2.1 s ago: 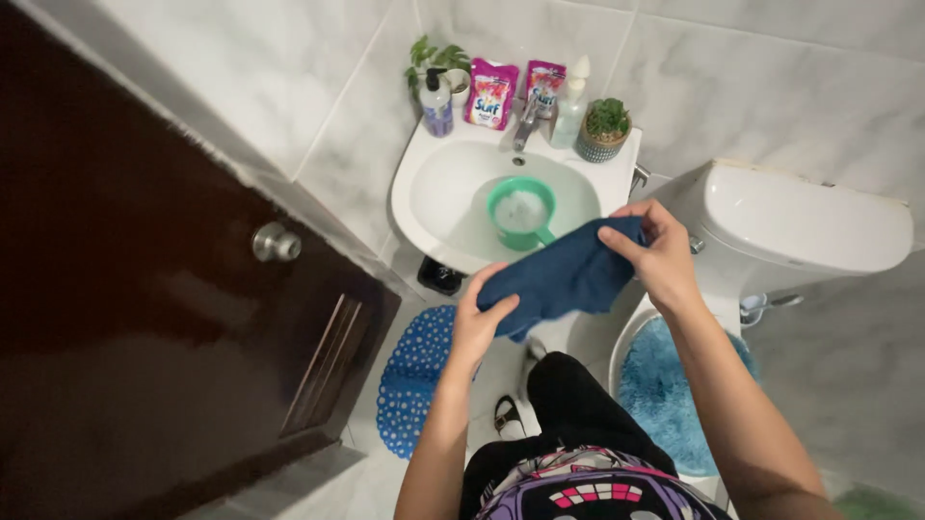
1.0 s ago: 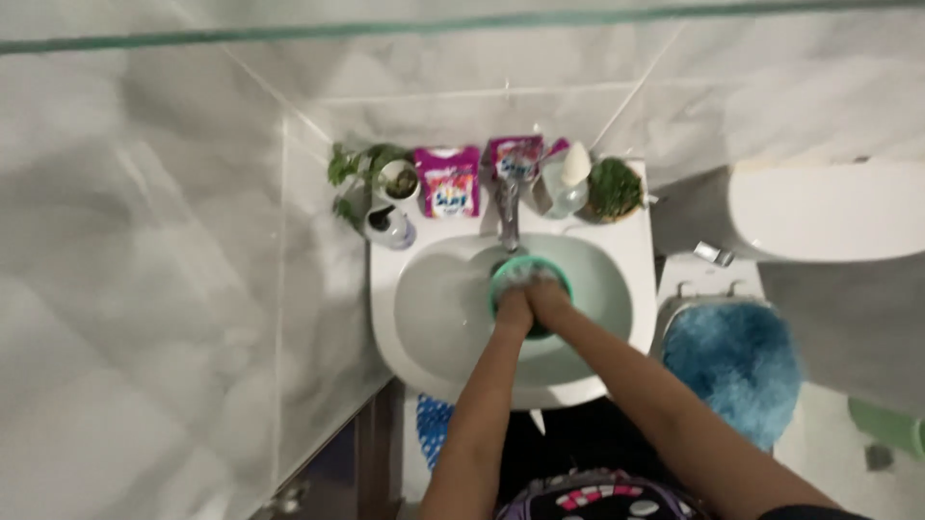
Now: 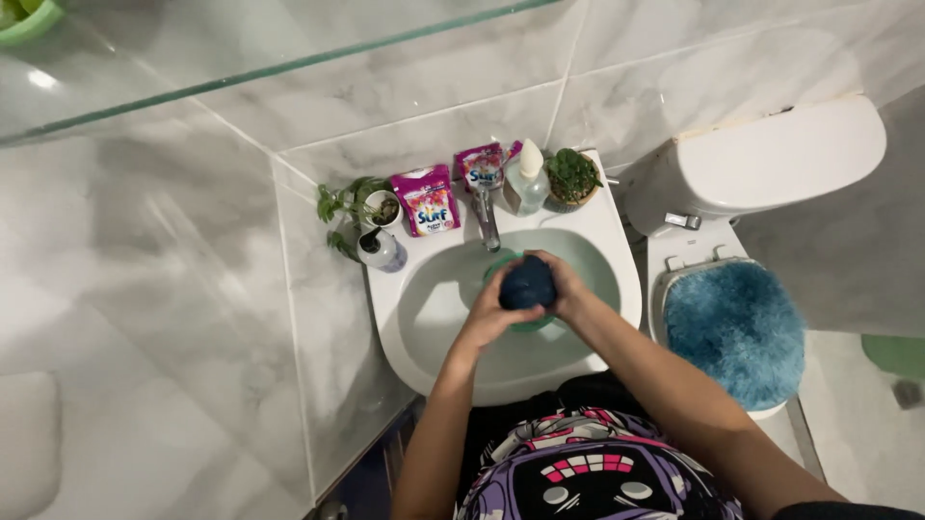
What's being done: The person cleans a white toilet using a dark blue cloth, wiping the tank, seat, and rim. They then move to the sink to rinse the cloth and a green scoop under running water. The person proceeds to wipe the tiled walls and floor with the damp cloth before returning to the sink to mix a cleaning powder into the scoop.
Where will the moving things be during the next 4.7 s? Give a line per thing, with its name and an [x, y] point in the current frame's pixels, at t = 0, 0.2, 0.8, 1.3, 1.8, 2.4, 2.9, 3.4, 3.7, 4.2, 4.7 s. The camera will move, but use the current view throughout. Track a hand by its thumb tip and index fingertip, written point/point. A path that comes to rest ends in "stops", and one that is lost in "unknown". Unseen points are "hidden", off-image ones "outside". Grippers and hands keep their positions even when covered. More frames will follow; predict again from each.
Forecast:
dark blue cloth: [528, 285] [521, 287] [524, 307] [528, 275] [538, 270] [538, 280] [493, 310] [536, 309] [564, 283] [575, 286] [566, 296]
left hand: [547, 316]/[523, 262] [499, 267]/[504, 262] [526, 247]/[532, 255] [515, 284]/[491, 275] [516, 279]/[508, 264] [531, 261]/[483, 255] [524, 309]/[523, 290] [540, 281]/[537, 268] [598, 315]/[553, 244] [575, 311]/[544, 273] [554, 285]/[541, 279]
right hand: [531, 250]/[526, 263] [528, 249]/[532, 258] [504, 311]/[523, 309] [541, 263]/[539, 236] [548, 250]/[544, 226] [591, 263]/[576, 243] [539, 324]/[540, 324] [537, 300]/[548, 288] [589, 279]/[593, 285] [604, 258]/[610, 241] [580, 268]/[581, 277]

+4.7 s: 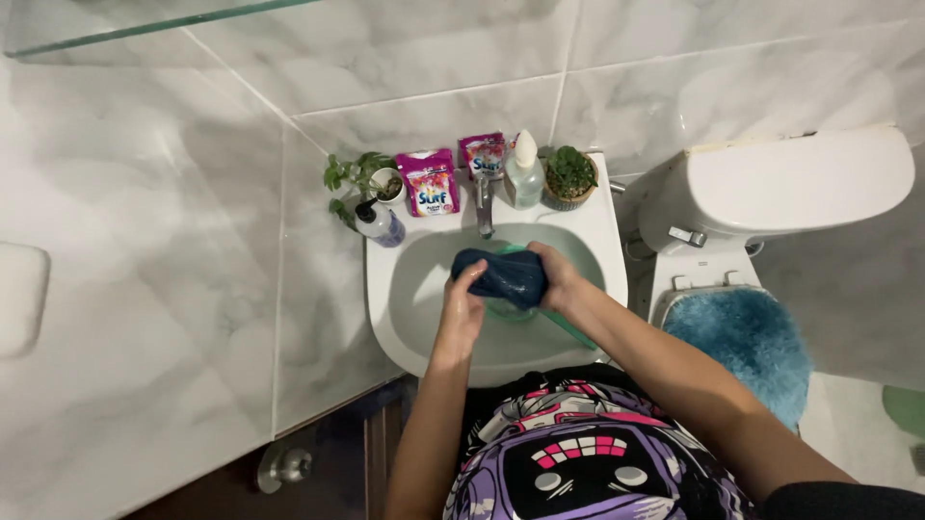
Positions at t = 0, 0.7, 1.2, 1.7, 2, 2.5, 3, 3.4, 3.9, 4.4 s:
dark blue cloth: [502, 276] [514, 285] [500, 272] [518, 267] [509, 263] [507, 301] [466, 288] [459, 293] [461, 309] [454, 303]
green plastic scoop: [515, 292] [515, 292] [515, 292] [515, 292] [515, 292] [515, 292] [513, 284] [517, 261] [515, 264] [498, 283]
left hand: [485, 262]/[477, 256] [520, 257]/[500, 253] [518, 263]/[492, 253] [508, 228]/[524, 230] [546, 215]/[535, 244] [541, 278]/[531, 279] [451, 267]/[452, 288] [444, 276]/[444, 293] [448, 288]/[446, 304] [442, 284]/[439, 298]
right hand: [521, 252]/[522, 262] [514, 250]/[510, 270] [530, 230]/[518, 261] [479, 270]/[508, 273] [474, 292]/[491, 298] [493, 330]/[493, 329] [533, 309]/[545, 301] [554, 304]/[536, 281] [560, 298]/[532, 285] [536, 297]/[536, 279]

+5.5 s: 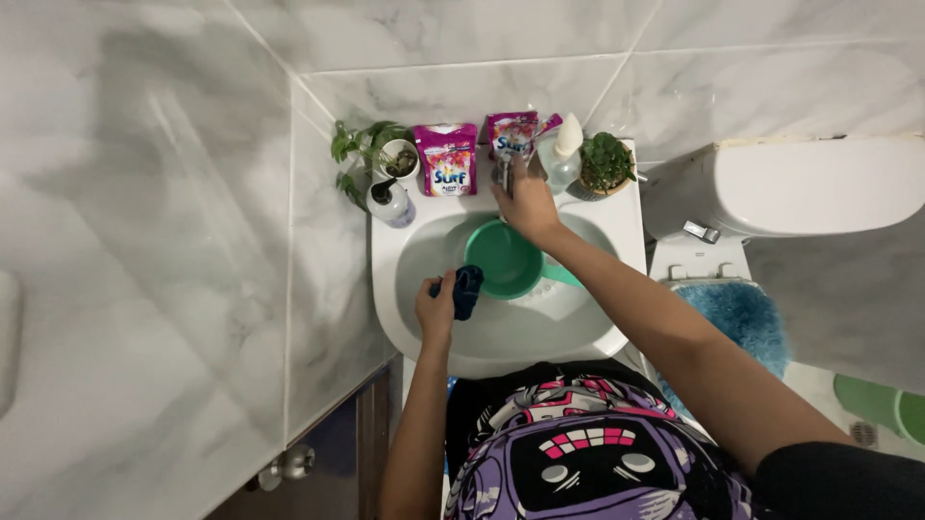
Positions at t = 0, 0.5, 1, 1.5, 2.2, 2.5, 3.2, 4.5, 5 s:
dark blue cloth: [465, 290] [465, 291] [464, 288] [459, 287] [453, 297] [450, 299] [450, 317] [475, 296] [534, 242]
green plastic scoop: [504, 259] [504, 259] [504, 259] [504, 259] [500, 265] [505, 287] [512, 269] [532, 266] [532, 266]
chrome faucet lever: [506, 166] [510, 170] [532, 168] stops
left hand: [450, 270]/[446, 285] [451, 269]/[448, 285] [449, 269]/[447, 284] [443, 268]/[440, 287] [438, 279]/[435, 294] [433, 281]/[431, 299] [433, 299]/[430, 315] [490, 291]/[464, 293] [519, 228]/[507, 226]
right hand: [497, 187]/[516, 160] [519, 188]/[514, 156] [515, 244]/[518, 241] [500, 234]/[500, 238] [503, 315]/[498, 290] [508, 289]/[509, 279] [495, 289]/[502, 278] [527, 234]/[520, 225] [544, 215]/[549, 222]

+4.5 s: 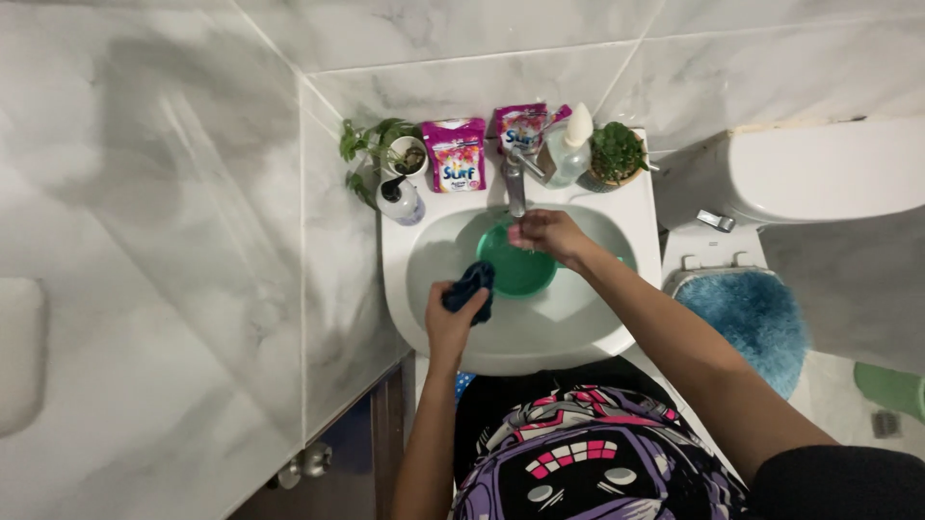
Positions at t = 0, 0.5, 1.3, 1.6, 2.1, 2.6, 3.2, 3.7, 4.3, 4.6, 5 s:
dark blue cloth: [471, 290] [533, 235] [511, 231] [516, 259] [524, 268] [525, 269] [529, 257] [547, 226] [545, 250] [544, 259] [590, 245]
left hand: [488, 286]/[462, 287] [518, 221]/[507, 219] [497, 208]/[483, 202] [512, 267]/[514, 235] [514, 211]/[524, 212] [522, 251]/[522, 237] [545, 274]/[529, 252] [521, 244]/[512, 235] [533, 256]/[538, 246] [530, 269]/[530, 234] [574, 264]/[555, 227]
right hand: [526, 227]/[519, 218] [544, 208]/[549, 215] [522, 228]/[542, 223] [522, 248]/[529, 242] [534, 223]/[532, 216] [530, 277]/[522, 254] [535, 254]/[544, 246] [582, 206]/[579, 197] [540, 272]/[541, 263] [541, 247]/[544, 245] [619, 215]/[605, 208]

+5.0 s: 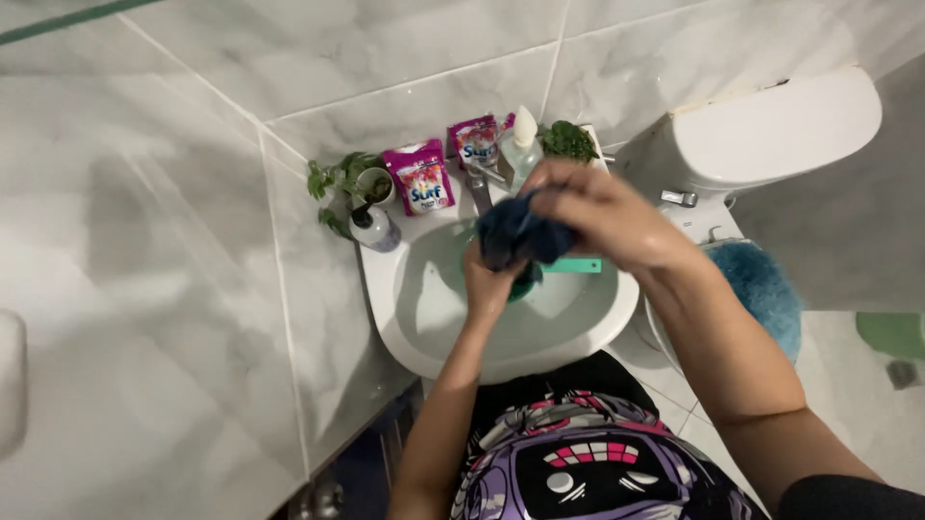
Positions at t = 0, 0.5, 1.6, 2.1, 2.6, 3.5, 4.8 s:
dark blue cloth: [520, 234] [521, 276] [514, 274] [503, 267] [496, 262] [474, 259] [511, 273]
left hand: [527, 260]/[504, 228] [551, 305]/[520, 266] [497, 228]/[494, 234] [538, 261]/[515, 260] [503, 282]/[488, 254] [477, 249]/[458, 248] [474, 236]/[488, 246]
right hand: [528, 200]/[518, 196] [508, 237]/[505, 259] [473, 283]/[506, 290] [468, 329]/[482, 329] [524, 266]/[525, 268] [484, 220]/[481, 178] [491, 251]/[512, 257]

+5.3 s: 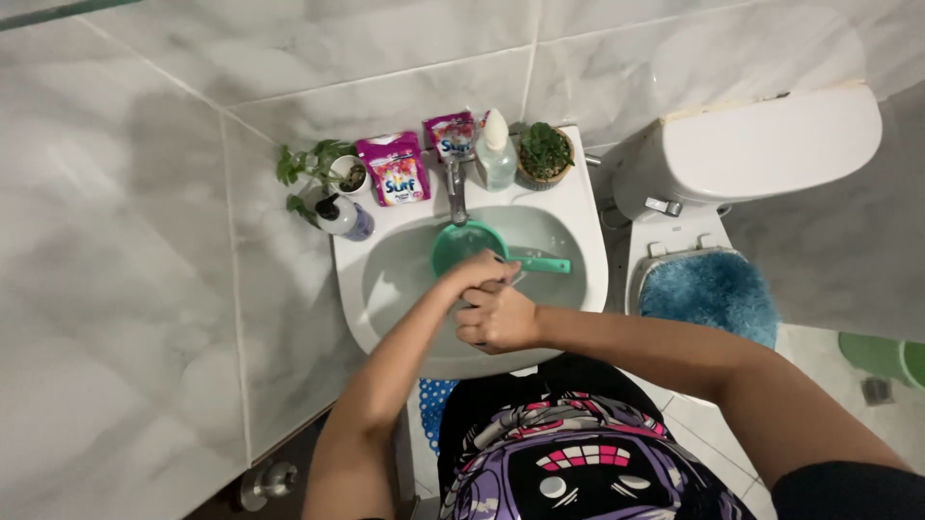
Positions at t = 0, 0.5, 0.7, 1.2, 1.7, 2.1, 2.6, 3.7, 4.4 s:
dark blue cloth: [533, 219] [585, 180] [580, 175] [583, 270] [469, 341] [383, 334] [432, 326] [440, 276] [473, 296]
left hand: [521, 266]/[507, 286] [572, 191]/[550, 180] [583, 195]/[576, 171] [572, 296]/[577, 293] [454, 350]/[462, 345] [344, 308]/[347, 294] [409, 316]/[407, 318] [406, 253]/[409, 251] [444, 287]/[434, 253]
right hand: [451, 329]/[471, 332] [597, 174]/[625, 144] [581, 169]/[595, 150] [582, 288]/[593, 266] [469, 372]/[463, 336] [349, 364]/[368, 317] [397, 351]/[415, 318] [474, 214]/[485, 251] [444, 247]/[467, 278]

